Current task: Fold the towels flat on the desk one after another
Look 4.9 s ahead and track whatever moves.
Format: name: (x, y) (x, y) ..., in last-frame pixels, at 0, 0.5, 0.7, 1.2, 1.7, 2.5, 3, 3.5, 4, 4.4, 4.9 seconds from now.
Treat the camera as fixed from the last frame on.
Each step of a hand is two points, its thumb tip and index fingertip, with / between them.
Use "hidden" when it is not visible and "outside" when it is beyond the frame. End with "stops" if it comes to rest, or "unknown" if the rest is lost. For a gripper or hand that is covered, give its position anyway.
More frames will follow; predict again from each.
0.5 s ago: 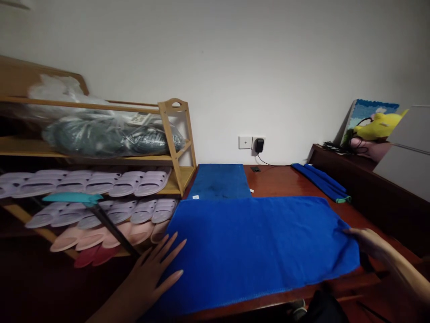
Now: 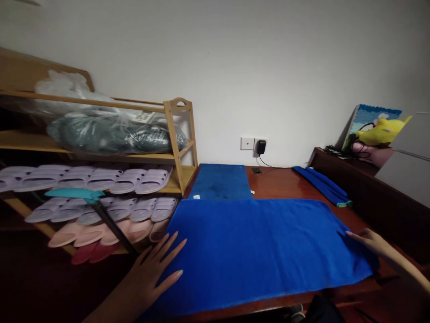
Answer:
blue towel: (259, 250) (261, 249) (256, 247) (254, 236) (254, 233) (257, 239) (259, 241) (260, 241) (259, 234) stops
left hand: (178, 273)/(184, 242) (176, 262)/(184, 235) (184, 215)/(186, 203) (181, 202)/(182, 204) (181, 193)/(184, 194) (190, 243)/(194, 220) (179, 267)/(185, 238) (274, 231)/(268, 213) (297, 267)/(290, 235) (298, 271)/(292, 238) (298, 269)/(292, 238)

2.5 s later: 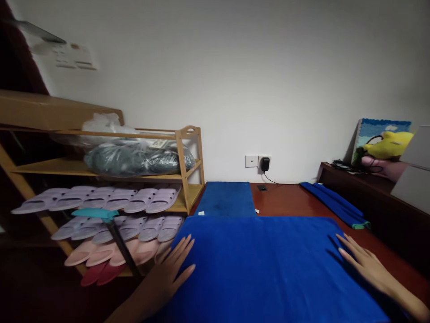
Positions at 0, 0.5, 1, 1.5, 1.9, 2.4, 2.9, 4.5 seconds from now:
blue towel: (262, 265) (264, 267) (265, 267) (265, 259) (264, 261) (264, 262) (258, 268) (275, 264)
left hand: (191, 266)/(197, 241) (179, 293)/(187, 259) (277, 256)/(272, 234) (304, 302)/(297, 261) (305, 307)/(298, 266) (305, 305)/(298, 265) (286, 250)/(286, 232) (269, 198)/(269, 197)
right hand: (341, 253)/(337, 235) (367, 288)/(356, 260) (318, 234)/(318, 222) (319, 226)/(323, 217) (331, 220)/(324, 215) (331, 218)/(324, 216) (317, 216)/(316, 214) unknown

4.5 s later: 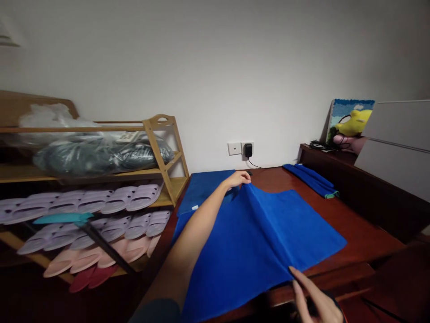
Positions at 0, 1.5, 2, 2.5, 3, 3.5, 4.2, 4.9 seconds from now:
blue towel: (259, 238) (252, 206) (246, 211) (232, 281) (237, 256) (237, 243) (234, 247) (235, 249)
left hand: (251, 182)/(251, 182) (186, 156)/(191, 161) (144, 149)/(150, 160) (109, 186)/(113, 211) (193, 206)/(189, 215) (198, 198)/(196, 203) (220, 208)/(219, 198) (227, 210)/(227, 199)

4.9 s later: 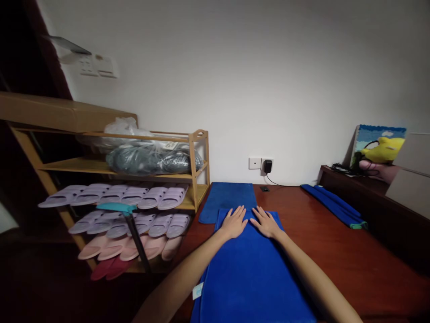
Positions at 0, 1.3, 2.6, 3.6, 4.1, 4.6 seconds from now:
blue towel: (251, 265) (252, 265) (237, 229) (233, 201) (234, 211) (234, 212)
left hand: (247, 222)/(246, 211) (225, 208)/(224, 205) (210, 182)/(205, 183) (207, 163)/(206, 163) (219, 187)/(216, 180) (223, 202)/(220, 196)
right hand: (252, 221)/(254, 210) (277, 212)/(276, 208) (270, 186)/(275, 191) (261, 167)/(264, 170) (249, 191)/(254, 183) (245, 204)/(247, 197)

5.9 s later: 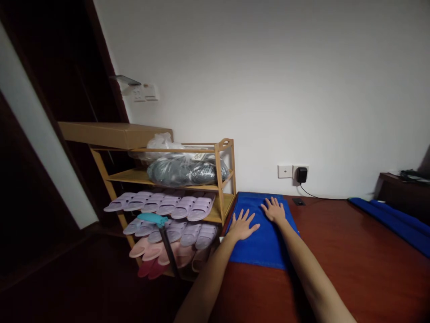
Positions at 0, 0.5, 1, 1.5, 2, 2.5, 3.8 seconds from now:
blue towel: (396, 221) (396, 221) (396, 221) (396, 221) (426, 226) outside (396, 241)
left hand: (259, 225)/(255, 213) (258, 223)/(254, 212) (266, 234)/(262, 221) (282, 253)/(284, 236) (294, 272)/(301, 252) (294, 273)/(298, 254) (292, 274)/(298, 257)
right hand: (262, 205)/(267, 199) (267, 230)/(268, 218) (368, 253)/(367, 245) outside outside (405, 272)/(402, 268) (403, 265)/(387, 248)

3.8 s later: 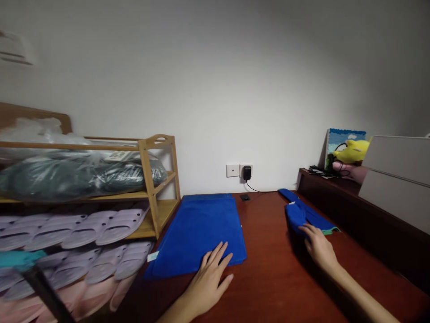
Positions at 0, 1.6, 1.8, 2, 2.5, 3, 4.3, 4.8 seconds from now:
blue towel: (299, 222) (275, 308) (273, 314) (275, 313) (259, 316) outside (278, 299) (280, 295)
left hand: (229, 275)/(235, 256) outside outside outside unknown
right hand: (307, 237)/(300, 227) (280, 237)/(279, 235) (274, 241)/(279, 244) (275, 238)/(278, 240) (237, 231)/(242, 230) (240, 241)/(241, 236) (305, 236)/(301, 233) (306, 245)/(301, 237)

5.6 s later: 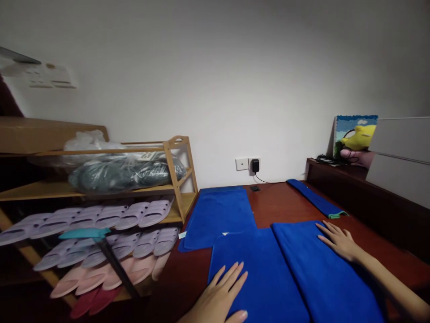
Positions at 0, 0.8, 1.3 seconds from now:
blue towel: (289, 276) (280, 273) (264, 275)
left hand: (245, 320)/(253, 275) (214, 236)/(210, 240) (176, 239)/(174, 241)
right hand: (320, 238)/(316, 226) (322, 220)/(324, 224) (328, 218)/(330, 222)

